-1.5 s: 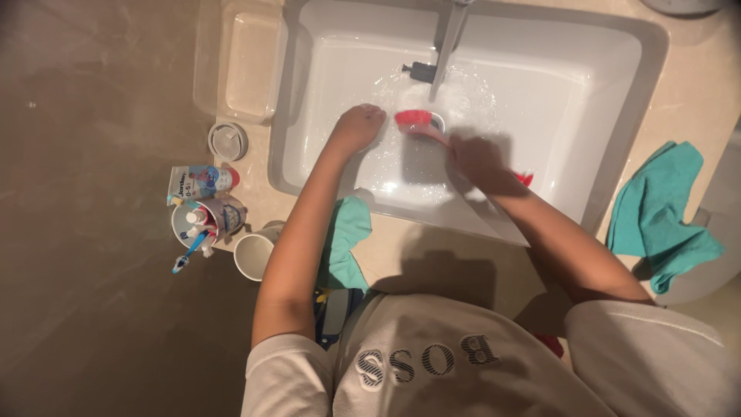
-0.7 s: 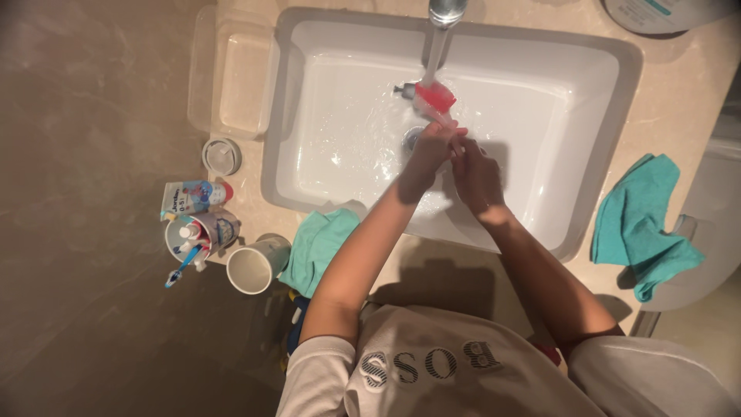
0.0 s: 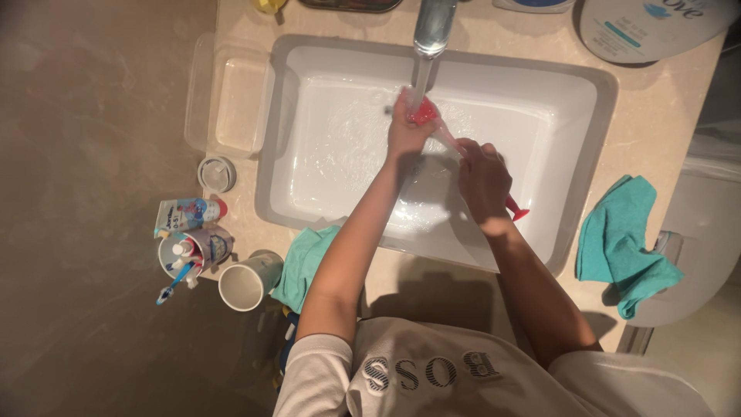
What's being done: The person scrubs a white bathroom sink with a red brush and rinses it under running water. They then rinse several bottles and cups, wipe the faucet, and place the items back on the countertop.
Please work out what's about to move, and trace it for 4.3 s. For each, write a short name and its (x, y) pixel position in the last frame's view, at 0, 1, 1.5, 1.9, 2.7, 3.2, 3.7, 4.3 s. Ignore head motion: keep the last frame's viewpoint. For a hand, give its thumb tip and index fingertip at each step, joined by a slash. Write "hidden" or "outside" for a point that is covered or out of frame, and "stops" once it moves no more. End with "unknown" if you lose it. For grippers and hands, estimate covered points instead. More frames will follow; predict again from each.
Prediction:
red scrub brush: (465, 155) (470, 160) (412, 167) (391, 179) (392, 169) (342, 200) (294, 200) (312, 202)
left hand: (435, 119)/(412, 90) (415, 98)/(422, 96) (409, 143)/(418, 143) (394, 165)/(404, 157) (399, 149)/(406, 134) (344, 184)/(349, 163) (293, 188)/(297, 164) (312, 192)/(316, 166)
right hand: (462, 159)/(457, 139) (458, 162)/(456, 146) (416, 152)/(415, 157) (406, 89)/(398, 100) (538, 213)/(525, 216) (425, 99)/(409, 101) (393, 166)/(387, 171) (395, 148)/(392, 156)

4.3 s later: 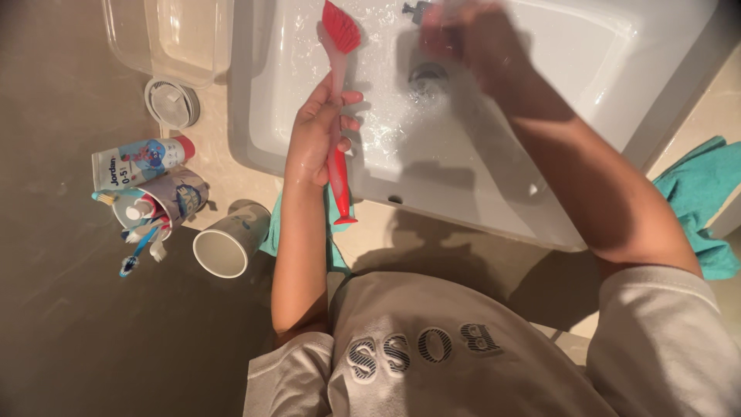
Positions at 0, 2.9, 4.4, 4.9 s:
red scrub brush: (337, 116) (380, 131) (432, 50) (433, 47)
left hand: (338, 101)/(341, 69) (384, 118)/(388, 92) (440, 22)/(450, 14) (434, 15)/(440, 17)
right hand: (439, 47)/(431, 59) (465, 33)/(450, 57) (580, 32)/(577, 22) outside

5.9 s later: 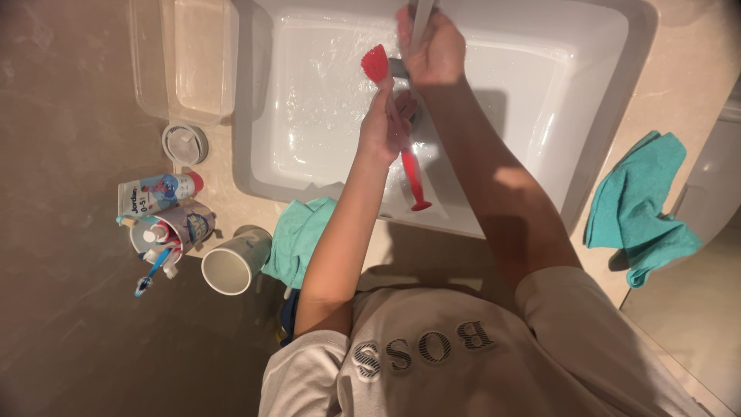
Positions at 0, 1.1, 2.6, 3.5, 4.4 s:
red scrub brush: (398, 130) (398, 177) (353, 180) (354, 182) (387, 182)
left hand: (384, 87)/(392, 81) (381, 147)/(382, 135) (333, 155)/(331, 144) (335, 155)/(334, 142) (378, 153)/(381, 135)
right hand: (428, 9)/(411, 7) (395, 38)/(381, 49) (390, 142)/(387, 149) (408, 37)/(393, 67) (414, 34)/(402, 47)

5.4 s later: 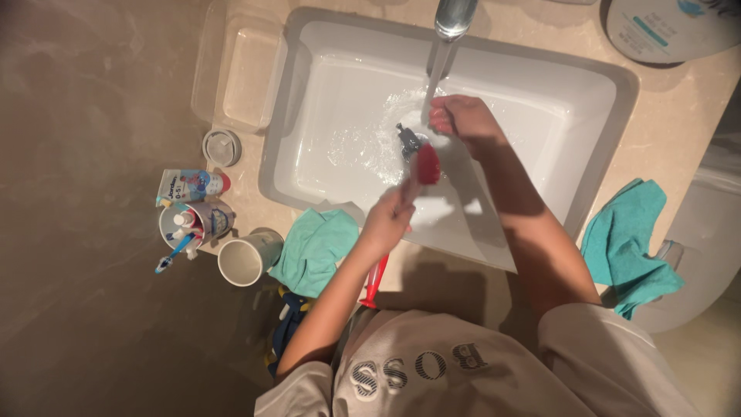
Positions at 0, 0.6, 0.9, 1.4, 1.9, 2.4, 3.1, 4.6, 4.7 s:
red scrub brush: (396, 226) (402, 254) (400, 254) (394, 245) (409, 264) (417, 271) stops
white Dove pump bottle: (669, 25) (669, 25) (669, 25) outside (572, 98) (503, 133) stops
white and blue QV pump bottle: hidden outside outside outside outside outside (612, 53) hidden hidden
left hand: (414, 209)/(413, 190) (418, 257)/(435, 240) (416, 257)/(431, 240) (407, 255)/(425, 232) (412, 275)/(436, 257) (423, 289)/(440, 258) (409, 233)/(410, 198) outside outside
right hand: (445, 98)/(430, 105) (462, 147)/(468, 127) (490, 88)/(488, 77) outside (540, 113)/(647, 50) (568, 102)/(600, 46) (585, 62)/(636, 15) outside outside

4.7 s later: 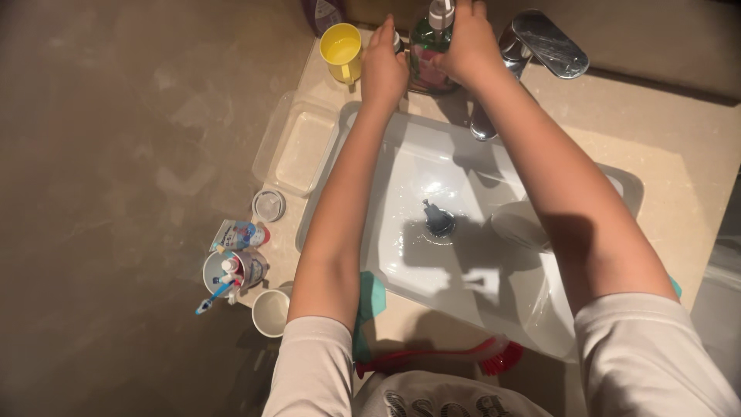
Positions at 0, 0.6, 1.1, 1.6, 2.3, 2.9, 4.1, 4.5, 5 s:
green soap pump bottle: (432, 52) (416, 60) (398, 210) (415, 229) stops
small dark spray bottle: (398, 44) (376, 113) hidden hidden hidden (361, 197) stops
gold oval tray: (420, 93) (420, 93) (420, 93) (421, 74) (439, 152) (454, 182) (446, 173) (455, 175) (461, 182)
chrome faucet lever: (552, 44) (552, 44) (552, 44) (552, 44) (569, 32) stops
left hand: (400, 53)/(387, 11) (372, 104)/(361, 98) (357, 189)/(356, 182) (427, 107)/(435, 88) (438, 189)/(442, 185) (445, 198)/(452, 196) (427, 152)/(432, 153) (450, 164)/(453, 160) (467, 157)/(468, 151)
right hand: (426, 59)/outside (412, 85)/(439, 36) (397, 225)/(410, 195) (439, 239)/(434, 205) (605, 68)/(571, 72) (471, 184)/(459, 185) (455, 170)/(460, 177) (449, 158)/(458, 150) (473, 155)/(472, 152)

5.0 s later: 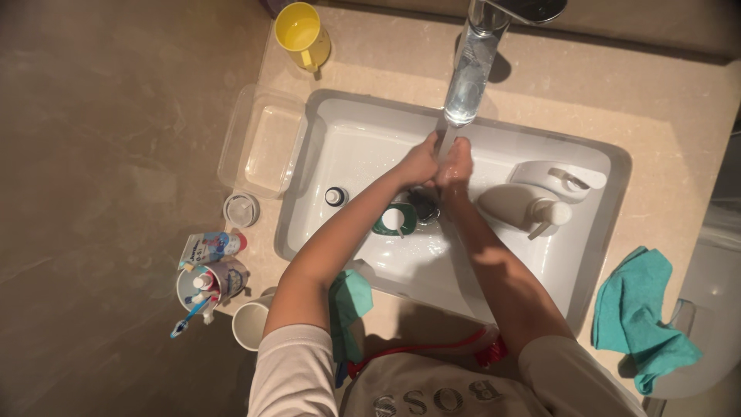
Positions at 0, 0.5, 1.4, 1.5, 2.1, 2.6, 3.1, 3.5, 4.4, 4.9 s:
green soap pump bottle: (395, 219) (395, 219) (395, 219) (395, 219) (395, 219) (395, 219) (395, 219) (395, 219) (413, 197) (433, 172)
gold oval tray: (429, 177) (434, 186) (434, 159) (431, 162) (437, 159) (419, 177) (420, 164) (418, 185) (367, 167) (366, 240)
left hand: (440, 147)/(442, 140) (439, 142)/(442, 142) (433, 134)/(439, 120) (442, 130)/(441, 115) (437, 127)/(447, 144) (407, 155)/(401, 162) (398, 172)/(413, 153) (417, 161)/(424, 155) (360, 151)/(371, 136) (366, 217)/(378, 215)
right hand: (447, 144)/(446, 140) (450, 146)/(454, 142) (453, 161)/(445, 160) (452, 160)/(442, 161) (447, 160)/(435, 163) (451, 163)/(455, 161) (440, 161)/(440, 159) (427, 145)/(421, 151) (412, 197)/(432, 172) (432, 175)/(463, 150)

